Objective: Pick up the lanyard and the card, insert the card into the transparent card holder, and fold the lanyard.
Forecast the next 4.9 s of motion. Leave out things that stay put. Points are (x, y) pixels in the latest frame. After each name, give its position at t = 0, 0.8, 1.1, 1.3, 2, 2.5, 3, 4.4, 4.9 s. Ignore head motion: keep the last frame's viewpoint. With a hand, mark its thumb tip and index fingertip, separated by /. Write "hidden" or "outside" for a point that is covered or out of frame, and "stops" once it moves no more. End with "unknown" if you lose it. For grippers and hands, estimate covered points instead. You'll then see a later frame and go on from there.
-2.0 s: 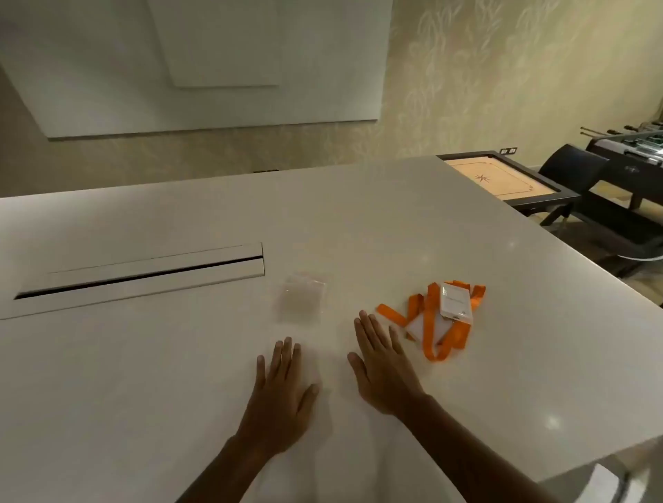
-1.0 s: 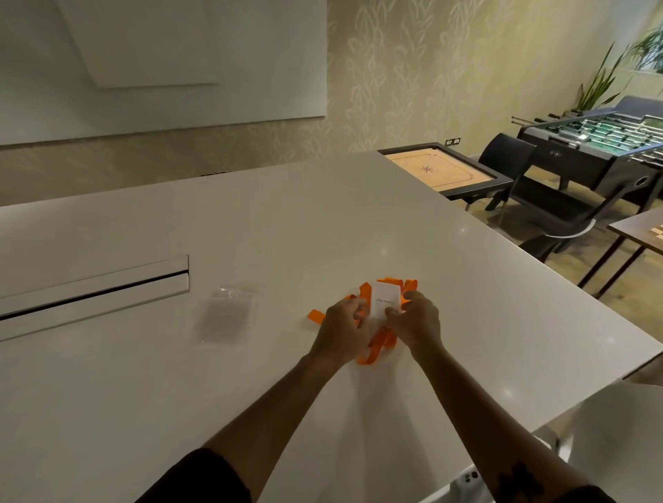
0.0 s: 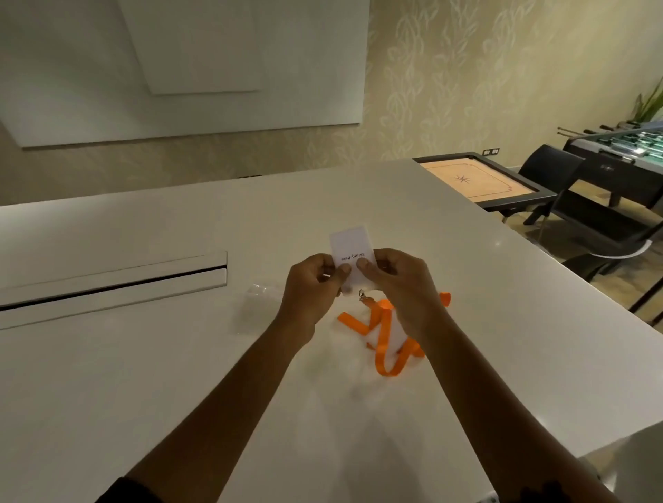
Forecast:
white ID badge with orange lanyard: (353, 257) (220, 273) (200, 304) (191, 307) (186, 297) (197, 295) (178, 293) (166, 298) (163, 299)
left hand: (346, 264)/(343, 262) (210, 279)/(207, 261) (181, 298)/(188, 282) (180, 304)/(183, 285) (180, 295)/(162, 271) (179, 299)/(184, 278) (162, 291)/(156, 272) (152, 294)/(135, 272) (164, 299)/(156, 278)
right hand: (362, 261)/(362, 257) (237, 312)/(218, 305) (214, 329)/(195, 319) (207, 308)/(198, 316) (210, 315)/(203, 334) (237, 275)/(192, 318) (209, 293)/(200, 308) (210, 293)/(204, 319) (209, 320)/(195, 339)

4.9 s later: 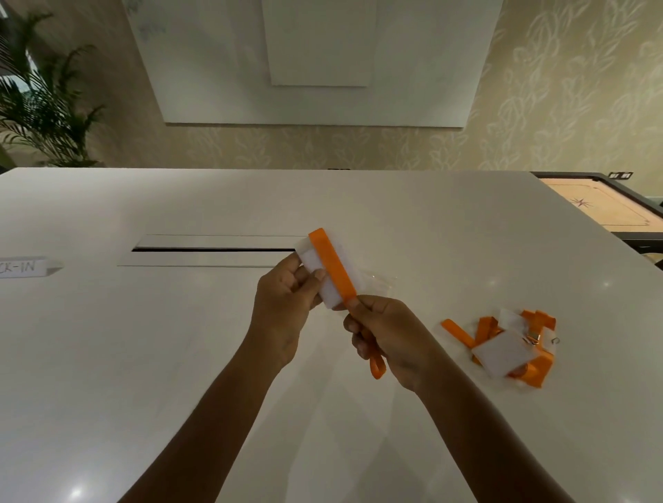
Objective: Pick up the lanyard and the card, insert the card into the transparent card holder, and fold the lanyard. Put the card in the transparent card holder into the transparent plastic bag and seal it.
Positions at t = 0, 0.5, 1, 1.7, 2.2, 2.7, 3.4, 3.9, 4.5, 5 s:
white ID badge with orange lanyard: (328, 269) (353, 290) (354, 315) (373, 325) (411, 321) (420, 314) (422, 316) (405, 297) (365, 323) (363, 322)
small clear plastic bag: (376, 285) (376, 285) (376, 285) (376, 285) (376, 285) (377, 289) (378, 280) (368, 291) (358, 307) (357, 323)
left hand: (318, 269)/(315, 249) (333, 295)/(340, 257) (323, 316)/(342, 289) (331, 319)/(350, 298) (362, 291)/(362, 285) (366, 301)/(369, 277) (359, 287)/(359, 287) (354, 298)/(355, 298) (352, 306)/(356, 306) (349, 316)/(353, 316)
right hand: (351, 296)/(336, 310) (359, 299)/(340, 301) (366, 328)/(337, 315) (372, 324)/(368, 328) (408, 326)/(411, 326) (415, 316)/(419, 318) (420, 315)/(423, 314) (402, 302)/(392, 302) (348, 311)/(347, 314) (350, 321)/(352, 329)

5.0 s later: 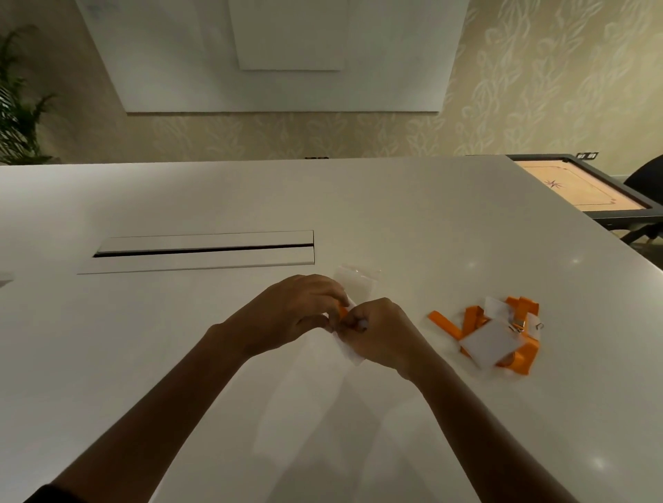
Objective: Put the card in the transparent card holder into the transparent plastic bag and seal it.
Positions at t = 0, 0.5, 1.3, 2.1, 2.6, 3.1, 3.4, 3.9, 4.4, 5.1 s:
white ID badge with orange lanyard: (349, 324) (349, 291) (320, 294) (326, 338) (319, 337) (314, 313) (310, 304) (304, 295) (300, 300) (291, 313)
small clear plastic bag: (344, 334) (336, 324) (306, 317) (278, 303) (283, 300) (293, 299) (297, 296) (303, 297) (299, 304) (291, 315)
left hand: (335, 320)/(339, 319) (325, 351)/(325, 343) (291, 269)/(334, 287) (263, 267)/(300, 278) (276, 273)/(314, 274) (282, 271)/(317, 268) (276, 278)/(315, 270) (289, 282)/(328, 279) (311, 298)/(329, 286) (311, 314)/(318, 291)
right hand: (336, 324)/(338, 331) (348, 304)/(354, 314) (331, 314)/(337, 310) (321, 352)/(345, 301) (319, 344)/(330, 312) (325, 318)/(340, 306) (325, 316)/(339, 301) (327, 312)/(351, 307) (330, 310)/(339, 310) (329, 316)/(337, 304)

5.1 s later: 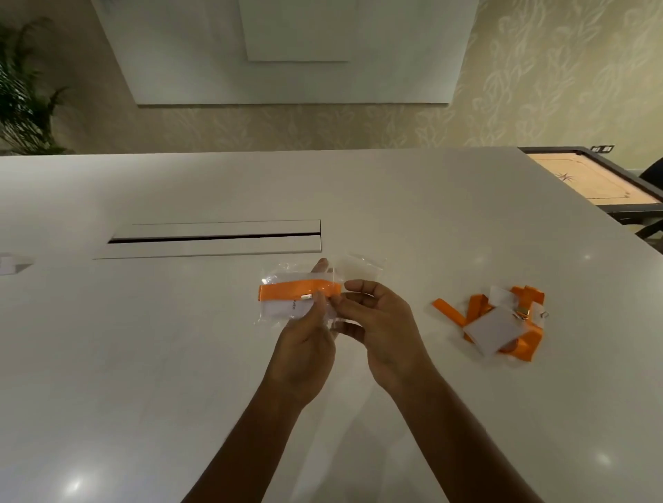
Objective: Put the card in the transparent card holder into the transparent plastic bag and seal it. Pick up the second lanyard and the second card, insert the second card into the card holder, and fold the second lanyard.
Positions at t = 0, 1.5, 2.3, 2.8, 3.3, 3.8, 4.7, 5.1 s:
white ID badge with orange lanyard: (298, 294) (246, 329) (208, 337) stops
small clear plastic bag: (298, 295) (248, 329) (209, 339) (214, 339) stops
white ID badge with orange lanyard: (494, 330) (494, 330) (494, 330) (494, 330) (494, 330) (499, 321) (475, 279) (418, 233)
left hand: (318, 295)/(324, 275) (230, 295)/(233, 290) (205, 303)/(204, 303) (218, 294)/(210, 283) (368, 295)/(358, 275) (500, 332)/(483, 308) (457, 269)/(455, 266) (406, 228)/(404, 225)
right hand: (334, 297)/(343, 286) (265, 303)/(273, 301) (232, 316)/(239, 322) (262, 311)/(264, 315) (384, 296)/(388, 289) (495, 331)/(508, 301) (488, 279)/(500, 290) (437, 260)/(425, 266)

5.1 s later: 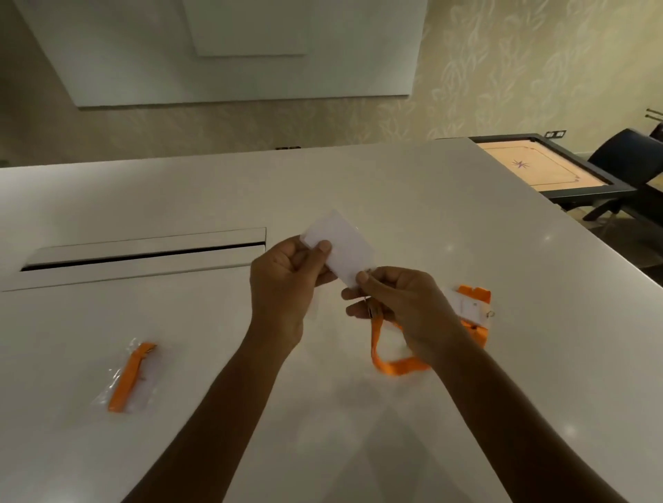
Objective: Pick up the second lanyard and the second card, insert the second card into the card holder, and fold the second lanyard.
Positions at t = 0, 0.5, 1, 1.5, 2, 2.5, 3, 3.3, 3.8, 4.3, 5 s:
white ID badge with orange lanyard: (339, 248) (295, 280) (271, 272) (245, 272) (249, 292) (227, 277) (220, 282) (247, 317) (216, 302) (207, 307) (256, 342)
left hand: (324, 243)/(323, 239) (280, 290)/(286, 265) (242, 285)/(252, 253) (236, 273)/(226, 245) (239, 302)/(248, 270) (208, 274)/(209, 251) (215, 287)/(215, 259) (233, 321)/(251, 291) (210, 314)/(210, 277) (206, 313)/(202, 278) (231, 350)/(246, 315)
right hand: (362, 275)/(353, 281) (305, 291)/(288, 296) (288, 292)/(277, 302) (275, 304)/(262, 320) (280, 269)/(243, 311) (259, 294)/(246, 317) (274, 291)/(235, 334) (276, 284)/(242, 331) (248, 309)/(249, 346) (249, 327)/(225, 345) (272, 322)/(241, 356)

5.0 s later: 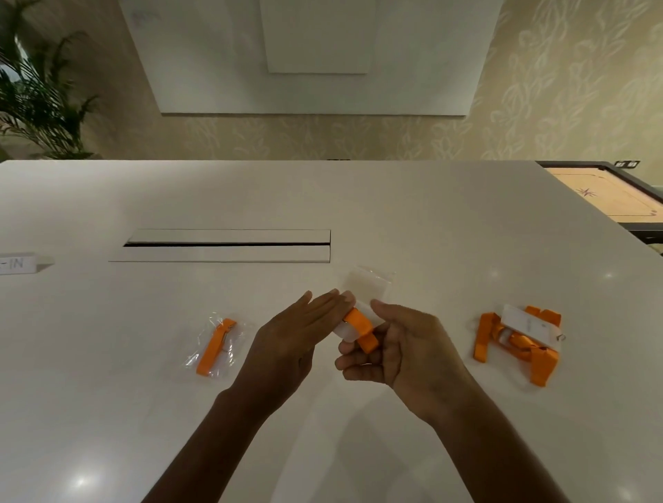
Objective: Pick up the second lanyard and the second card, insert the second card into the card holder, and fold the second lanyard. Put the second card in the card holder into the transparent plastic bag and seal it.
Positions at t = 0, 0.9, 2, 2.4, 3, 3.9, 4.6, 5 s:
white ID badge with orange lanyard: (357, 322) (405, 315) (444, 301) (453, 280) (401, 276) (378, 297) (345, 314) (337, 312)
small clear plastic bag: (366, 286) (366, 286) (386, 282) (371, 283) (345, 296) (327, 309) stops
left hand: (320, 331)/(341, 299) (356, 282)/(353, 270) (374, 276)/(363, 245) (368, 273)/(359, 235) (343, 280)/(338, 221) (340, 294)/(347, 235) (345, 282)/(356, 244) (338, 273)/(343, 240)
right hand: (370, 307)/(337, 334) (403, 320)/(403, 325) (446, 314)/(441, 319) (454, 295)/(456, 283) (410, 297)/(412, 257) (396, 308)/(380, 265) (365, 318)/(374, 297) (371, 302)/(372, 282)

